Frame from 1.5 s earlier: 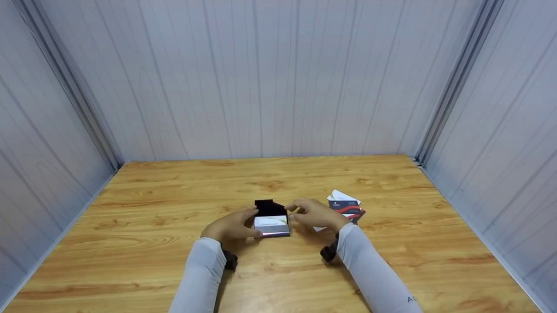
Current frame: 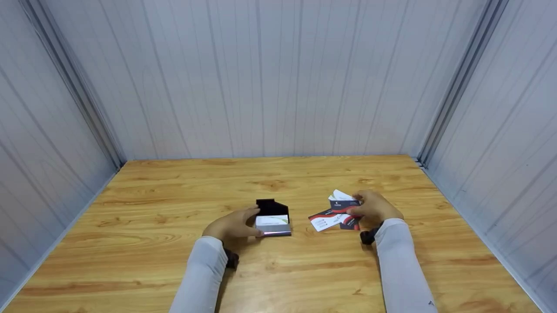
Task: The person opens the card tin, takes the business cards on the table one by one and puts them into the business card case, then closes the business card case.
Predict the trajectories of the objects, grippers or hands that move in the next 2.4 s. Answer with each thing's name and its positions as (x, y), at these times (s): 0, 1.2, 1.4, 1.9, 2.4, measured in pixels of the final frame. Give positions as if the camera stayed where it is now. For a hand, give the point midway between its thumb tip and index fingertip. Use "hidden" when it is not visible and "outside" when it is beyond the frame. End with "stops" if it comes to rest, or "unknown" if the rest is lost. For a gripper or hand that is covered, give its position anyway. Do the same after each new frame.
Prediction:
dark business card with red wave: (345, 207) (346, 204) (344, 203) (338, 198) (324, 197)
right hand: (347, 202) (346, 199) (347, 195) (343, 192) (329, 190)

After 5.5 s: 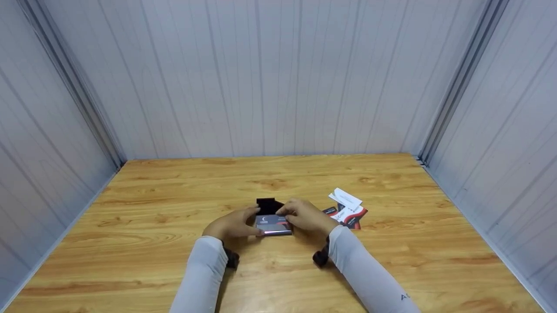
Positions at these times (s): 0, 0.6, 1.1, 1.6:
right hand: (278, 214) (279, 216) (279, 217) (288, 206)

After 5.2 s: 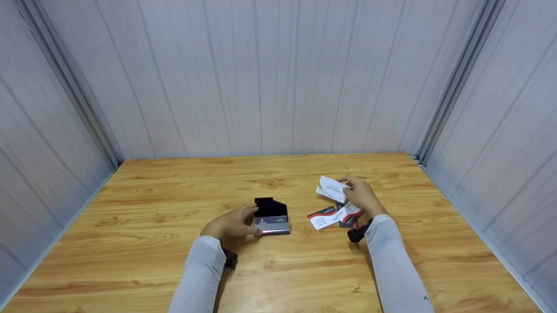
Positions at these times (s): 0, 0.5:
white business card: (332, 190) (318, 188)
right hand: (338, 184) (324, 181)

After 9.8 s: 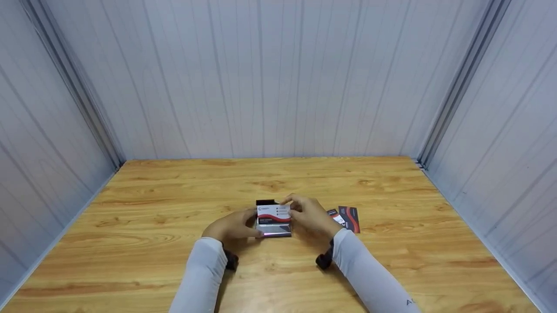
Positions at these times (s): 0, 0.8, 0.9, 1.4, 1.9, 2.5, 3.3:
right hand: (281, 206) (280, 209) (280, 210) (280, 217) (280, 219) (280, 218) (320, 209)

